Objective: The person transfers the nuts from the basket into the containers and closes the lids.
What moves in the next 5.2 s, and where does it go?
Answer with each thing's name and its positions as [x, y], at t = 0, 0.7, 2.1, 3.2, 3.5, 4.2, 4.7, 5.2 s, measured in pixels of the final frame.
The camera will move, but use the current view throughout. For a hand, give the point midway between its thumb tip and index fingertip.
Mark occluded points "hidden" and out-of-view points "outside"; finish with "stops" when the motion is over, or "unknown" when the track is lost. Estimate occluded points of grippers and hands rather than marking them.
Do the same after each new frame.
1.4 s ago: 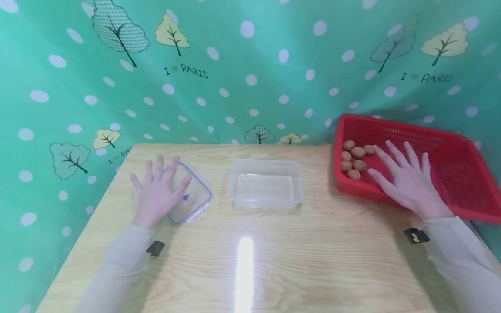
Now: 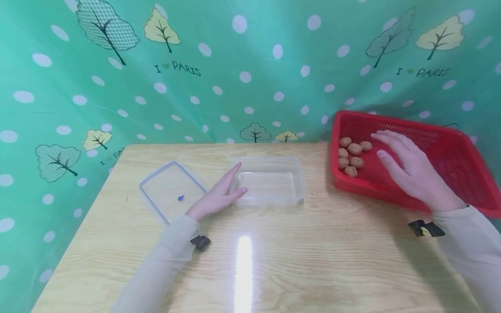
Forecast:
small walnut: [366, 146] [366, 146] [366, 146] [364, 148] [363, 152] [363, 156] [361, 150] [356, 147]
right hand: [374, 148] [390, 136] [370, 133] [367, 148] [365, 152] [364, 157] [364, 152] [358, 148]

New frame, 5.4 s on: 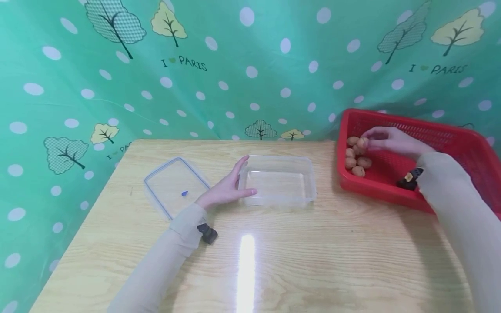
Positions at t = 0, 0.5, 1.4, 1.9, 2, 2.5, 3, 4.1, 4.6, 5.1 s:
small walnut: [363, 143] [365, 135] [343, 139] [323, 151] [320, 153] [303, 162] [286, 173] [257, 184] [256, 187] [253, 190]
right hand: [363, 144] [366, 135] [341, 138] [322, 150] [319, 152] [302, 161] [284, 173] [252, 185] [251, 189] [252, 190]

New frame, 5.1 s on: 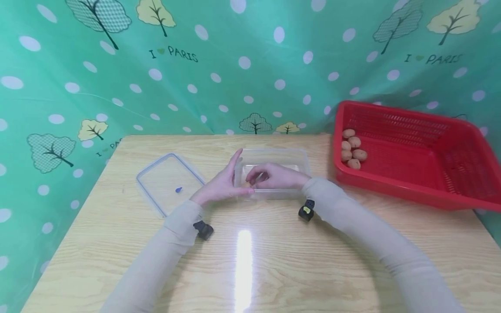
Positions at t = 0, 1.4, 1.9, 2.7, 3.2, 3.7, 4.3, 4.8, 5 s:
right hand: [247, 186] [273, 173] [287, 164] [311, 144] [326, 138] [348, 130] [361, 127] [359, 136] [357, 141]

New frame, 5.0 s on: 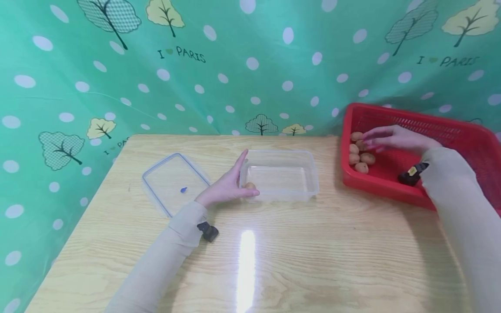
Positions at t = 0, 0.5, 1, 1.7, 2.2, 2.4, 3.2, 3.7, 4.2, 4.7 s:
large walnut: [367, 158] [367, 158] [366, 159] [367, 155] [368, 151] [369, 150] [362, 140] [345, 143] [330, 148] [317, 153]
right hand: [365, 144] [367, 153] [369, 158] [370, 154] [372, 151] [371, 149] [362, 140] [347, 143] [330, 146] [317, 150]

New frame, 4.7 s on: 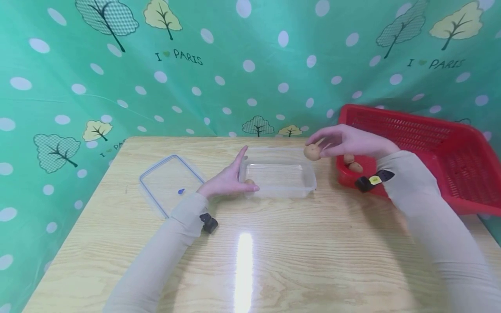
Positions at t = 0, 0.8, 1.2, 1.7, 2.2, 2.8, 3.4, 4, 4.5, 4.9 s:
large walnut: [312, 152] [285, 164] [275, 174] [266, 180] [262, 182] [261, 184] stops
right hand: [313, 150] [284, 163] [273, 172] [265, 180] [260, 183] [259, 184] [260, 185] [261, 181] [267, 177] [277, 174]

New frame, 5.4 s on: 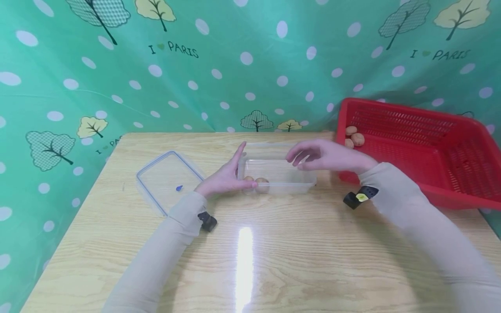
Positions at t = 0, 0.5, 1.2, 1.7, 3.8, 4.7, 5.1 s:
right hand: [291, 165] [309, 154] [333, 150] [347, 147] unknown

